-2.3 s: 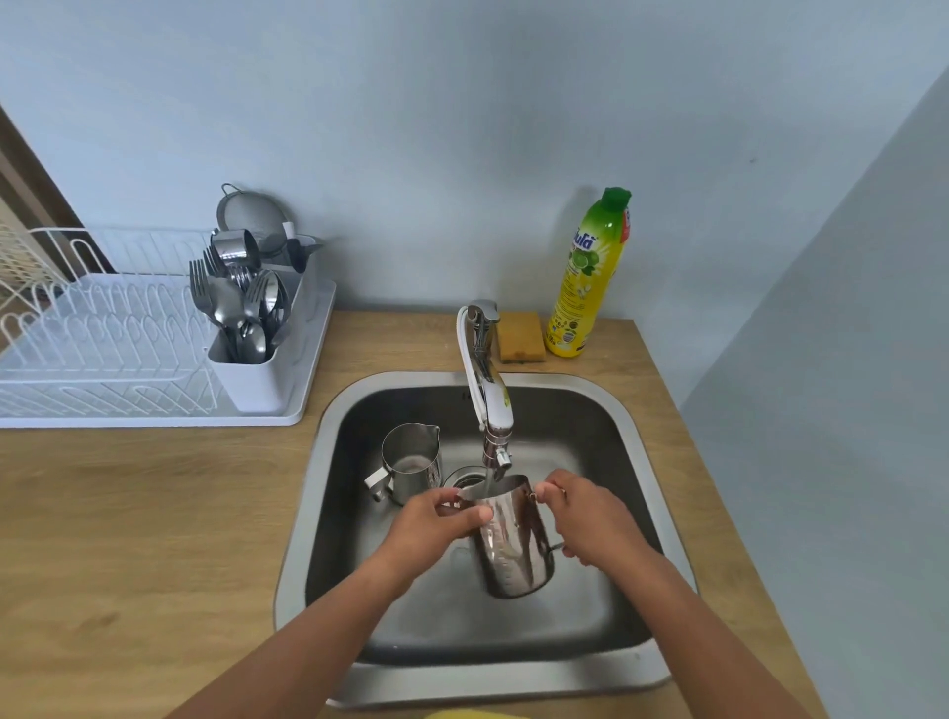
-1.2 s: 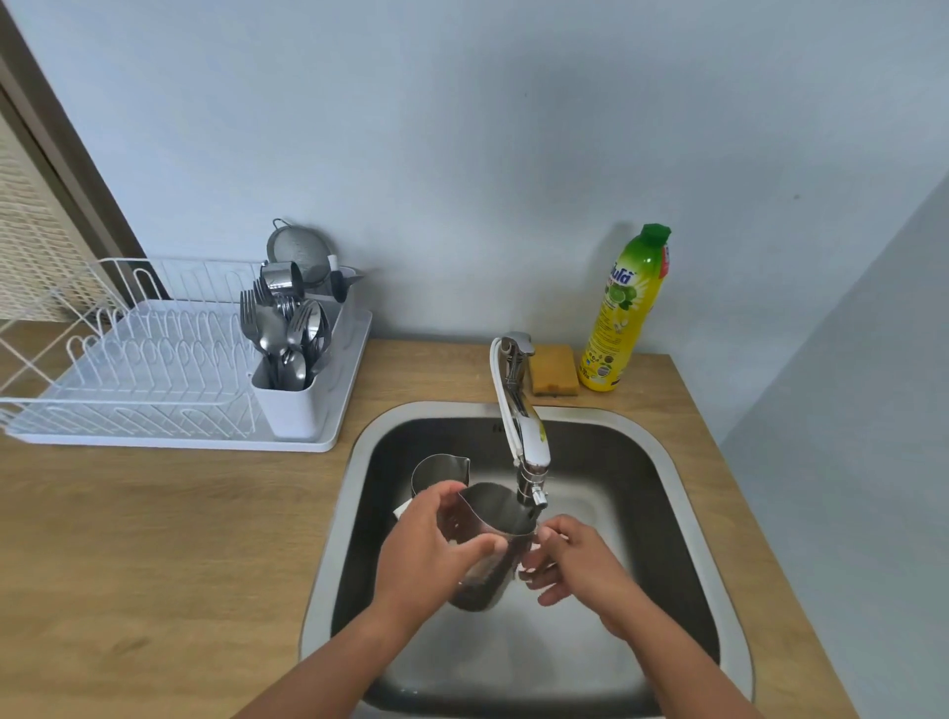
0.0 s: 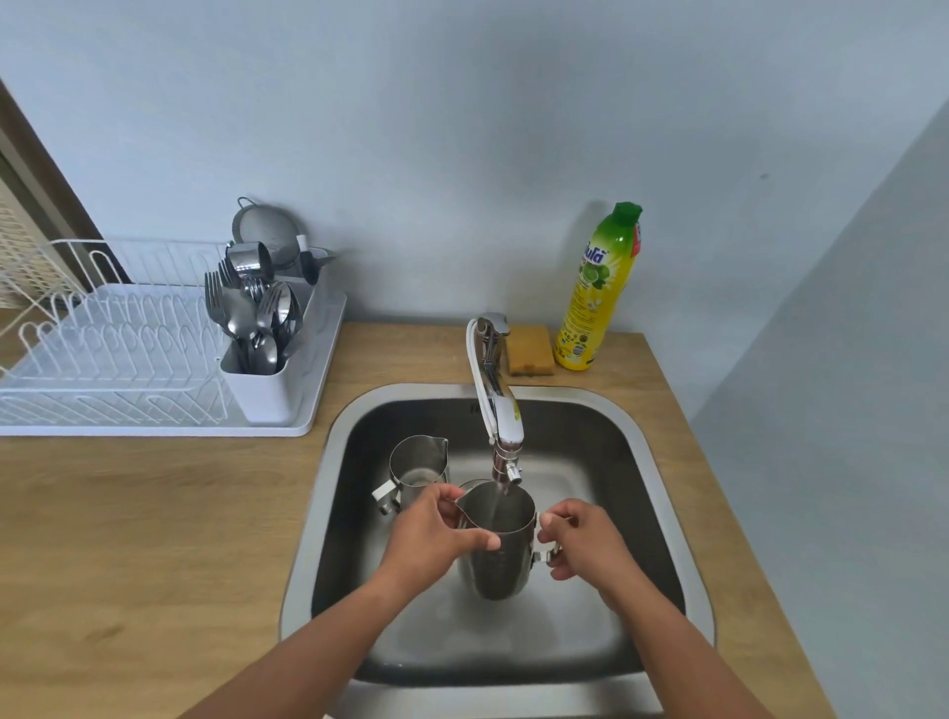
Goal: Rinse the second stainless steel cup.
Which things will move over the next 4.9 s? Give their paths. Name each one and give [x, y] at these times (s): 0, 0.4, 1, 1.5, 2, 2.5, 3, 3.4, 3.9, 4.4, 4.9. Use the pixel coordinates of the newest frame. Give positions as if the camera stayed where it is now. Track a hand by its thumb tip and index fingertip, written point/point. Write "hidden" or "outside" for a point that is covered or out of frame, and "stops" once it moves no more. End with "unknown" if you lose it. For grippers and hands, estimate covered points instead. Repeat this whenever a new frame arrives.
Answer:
large stainless steel cup: [498, 538] [493, 536] [482, 560] [482, 556] [518, 564] [518, 510] [490, 480] [471, 484] [475, 548] [524, 534] [497, 489]
left hand: [498, 546]/[464, 498] [496, 539]/[464, 496] [477, 501]/[469, 528] [474, 495]/[467, 524] [491, 533]/[488, 547] [498, 545]/[495, 492] [490, 512]/[461, 439] [487, 497]/[459, 433] [483, 499]/[466, 509] [501, 536]/[491, 519] [498, 518]/[468, 458]
right hand: [546, 517]/[540, 527] [542, 518]/[538, 529] [534, 528]/[531, 558] [532, 520]/[529, 550] [542, 493]/[542, 509] [551, 492]/[549, 506] [540, 496]/[532, 507] [523, 501]/[510, 511] [535, 510]/[524, 531] [550, 484]/[551, 500] [549, 501]/[540, 512]

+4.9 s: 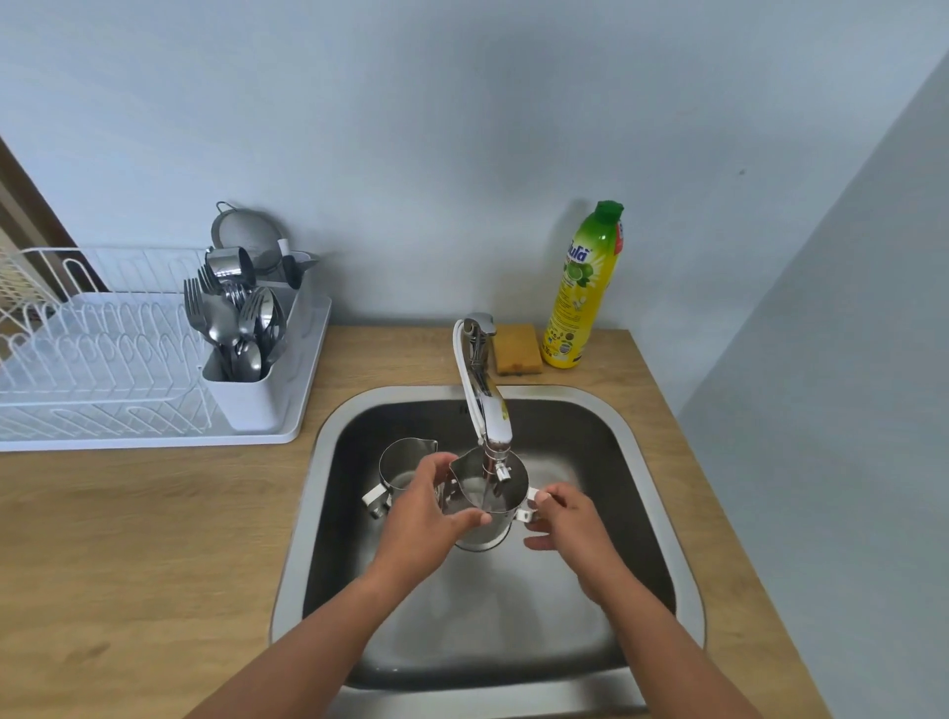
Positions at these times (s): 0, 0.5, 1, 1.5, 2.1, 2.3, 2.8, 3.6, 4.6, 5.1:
large stainless steel cup: [488, 489] [474, 533] [517, 534] [487, 504] [485, 524] [487, 532] [485, 534] [478, 555] [483, 542] [490, 545]
left hand: [490, 518]/[458, 459] [491, 502]/[454, 473] [496, 531]/[481, 507] [495, 523]/[463, 461] [489, 531]/[457, 485] [492, 532]/[459, 489] [486, 535]/[457, 495] [466, 515]/[464, 517] [462, 382]/[458, 358] [517, 359]/[498, 323]
right hand: [540, 499]/[532, 510] [532, 504]/[523, 522] [548, 491]/[552, 508] [536, 508]/[529, 525] [536, 509]/[531, 524] [538, 509]/[533, 523] [534, 512]/[531, 526] [527, 515]/[528, 536] [533, 518]/[531, 544] [541, 520]/[539, 547]

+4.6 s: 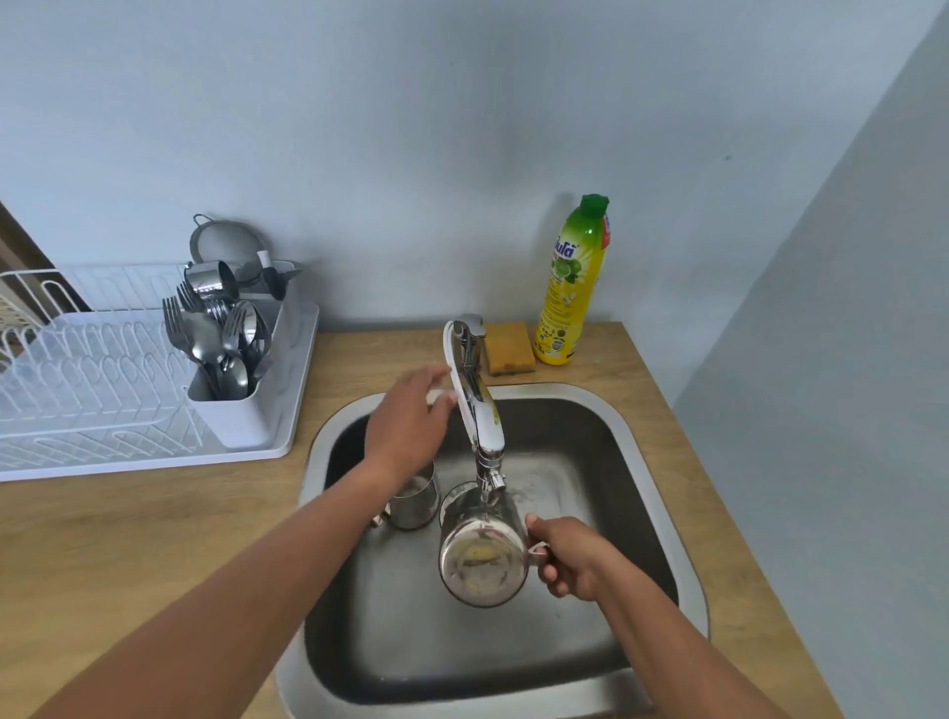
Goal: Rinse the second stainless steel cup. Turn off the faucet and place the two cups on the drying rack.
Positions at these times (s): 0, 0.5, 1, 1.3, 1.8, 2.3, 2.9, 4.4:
large stainless steel cup: [483, 546] [491, 549] [493, 550] [505, 545] [517, 570] [530, 513] [515, 519] [302, 675]
small stainless steel cup: [412, 497] [412, 497] [412, 497] [412, 497] [409, 510] [429, 559] [444, 567] outside
left hand: [453, 387]/[448, 363] [508, 361]/[488, 324] [483, 363]/[467, 333] [408, 469]/[375, 428] [405, 526]/[402, 542] [415, 539]/[427, 554] [409, 591]/[426, 568] [96, 664]/[113, 674]
right hand: [532, 519]/[531, 546] [541, 520]/[540, 549] [546, 516]/[542, 549] [560, 510]/[552, 539] [556, 526]/[549, 549] [533, 517]/[551, 545] [537, 578]/[518, 565] [352, 681]/[321, 718]

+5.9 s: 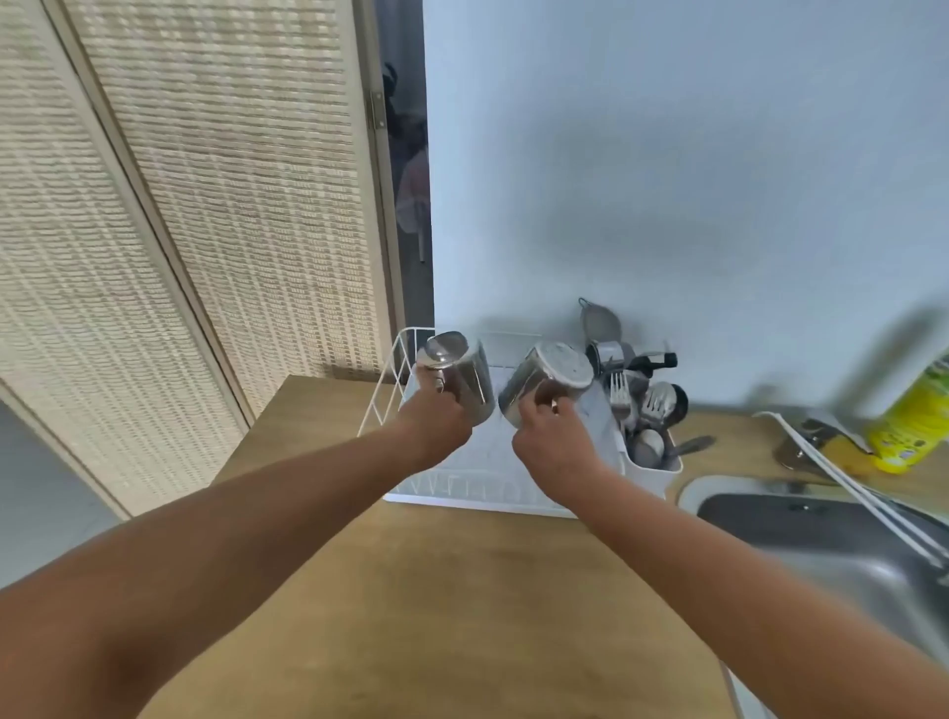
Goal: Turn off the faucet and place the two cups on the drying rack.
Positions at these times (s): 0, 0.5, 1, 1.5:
large stainless steel cup: [544, 383] [548, 393] [536, 408] [529, 422]
small stainless steel cup: [458, 377] [466, 379] [474, 403] [472, 415]
left hand: [428, 408]/[441, 403] [439, 418]/[440, 422] [430, 436]/[439, 442] [466, 442]/[472, 398]
right hand: [546, 442]/[536, 431] [551, 455]/[542, 444] [535, 454]/[520, 446] [526, 448]/[536, 400]

